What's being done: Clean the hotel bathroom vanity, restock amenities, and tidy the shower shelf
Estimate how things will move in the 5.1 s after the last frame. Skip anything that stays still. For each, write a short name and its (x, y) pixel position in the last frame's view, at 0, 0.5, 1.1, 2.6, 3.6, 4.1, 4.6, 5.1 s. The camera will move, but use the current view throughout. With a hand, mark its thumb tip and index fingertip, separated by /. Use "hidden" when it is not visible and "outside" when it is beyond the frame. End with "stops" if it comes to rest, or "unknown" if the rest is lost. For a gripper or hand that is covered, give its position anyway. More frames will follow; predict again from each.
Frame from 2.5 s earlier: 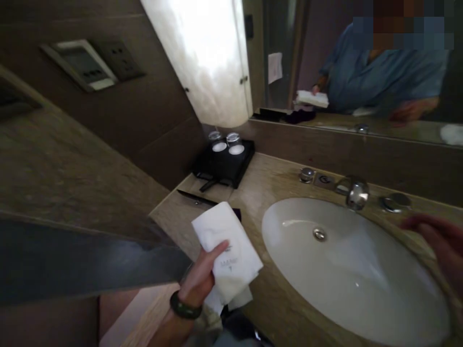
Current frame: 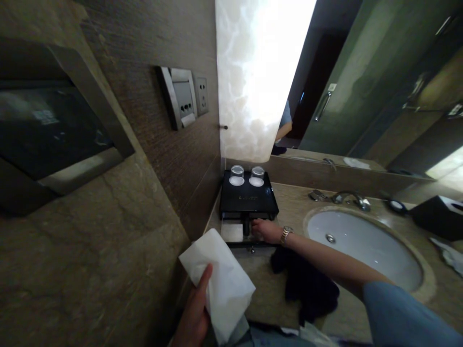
folded white cloth bag: (225, 296) (217, 292) (219, 303) (317, 277) (391, 318) stops
square sachet with round item: (267, 227) (260, 231) (259, 228) hidden (272, 256) stops
small cotton swab sachet: hidden hidden hidden hidden (290, 220) (267, 236) (266, 242) (269, 241)
long white amenity packet: hidden hidden hidden hidden (256, 288) (236, 295) (241, 293) (247, 266)
long white amenity packet: hidden hidden hidden hidden (246, 281) (226, 291) (231, 285) (238, 261)
black amenity box drawer: (250, 234) (250, 234) (249, 233) (253, 251) stops

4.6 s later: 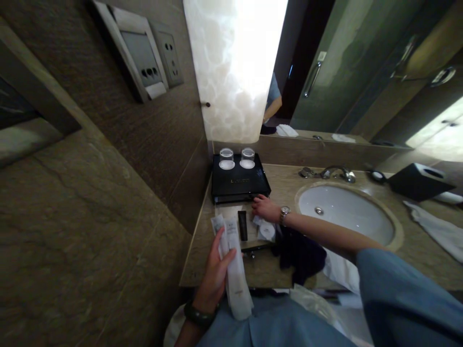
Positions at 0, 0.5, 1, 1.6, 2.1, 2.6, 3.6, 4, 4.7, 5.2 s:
long white amenity packet: (237, 268) (242, 244) (246, 237) (236, 232) (238, 243) (217, 266) (231, 250) (242, 215) (241, 220) (247, 220)
long white amenity packet: (228, 262) (233, 240) (237, 233) (226, 228) (226, 236) (208, 261) (218, 256) (210, 261) (225, 241) (247, 194)
small black tube: (243, 226) (243, 226) (245, 223) (247, 219) (251, 234) hidden hidden (253, 231) stops
left hand: (237, 247)/(222, 228) (242, 230)/(228, 213) (245, 225)/(235, 210) (234, 222)/(222, 207) (237, 231)/(216, 210) (218, 245)/(202, 231) (227, 246)/(224, 239) (210, 246)/(211, 238) (226, 225)/(225, 224) (215, 228)/(212, 223)
right hand: (256, 214)/(255, 215) (262, 217)/(262, 217) (266, 205)/(263, 200) (249, 230)/(244, 217) (243, 229)/(244, 225) (237, 219)/(232, 222) (227, 231)/(229, 231) (245, 205)/(247, 207) (239, 231)/(239, 232) (247, 197)/(246, 194)

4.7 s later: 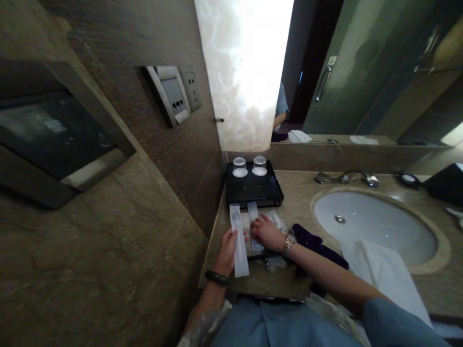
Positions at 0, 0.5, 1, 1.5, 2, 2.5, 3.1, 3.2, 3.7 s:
long white amenity packet: (239, 245) (259, 200) (247, 231) (249, 222) (250, 224) (249, 223) stops
left hand: (240, 229)/(239, 228) (231, 232)/(228, 228) (244, 239)/(250, 232) (246, 229)/(250, 223) (249, 239)/(255, 240) (257, 242)/(260, 231) (255, 239)/(258, 233) (252, 238)/(255, 228) (248, 238)/(256, 234)
right hand: (253, 237)/(253, 237) (259, 203)/(259, 199) (265, 227)/(263, 224) (265, 235)/(265, 229) (260, 235)/(256, 236) (271, 222)/(267, 218) (272, 229)/(270, 226) (272, 257)/(272, 261) (267, 256)/(265, 259)

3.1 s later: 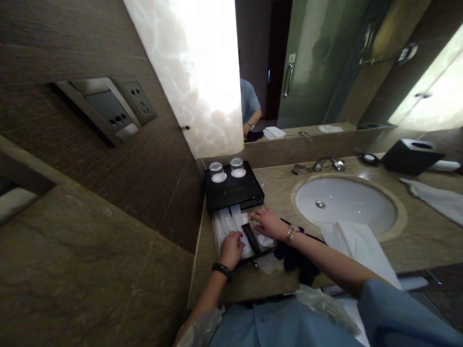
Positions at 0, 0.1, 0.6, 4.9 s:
right hand: (255, 231)/(254, 227) (257, 260)/(258, 263) (253, 259)/(253, 262) unknown

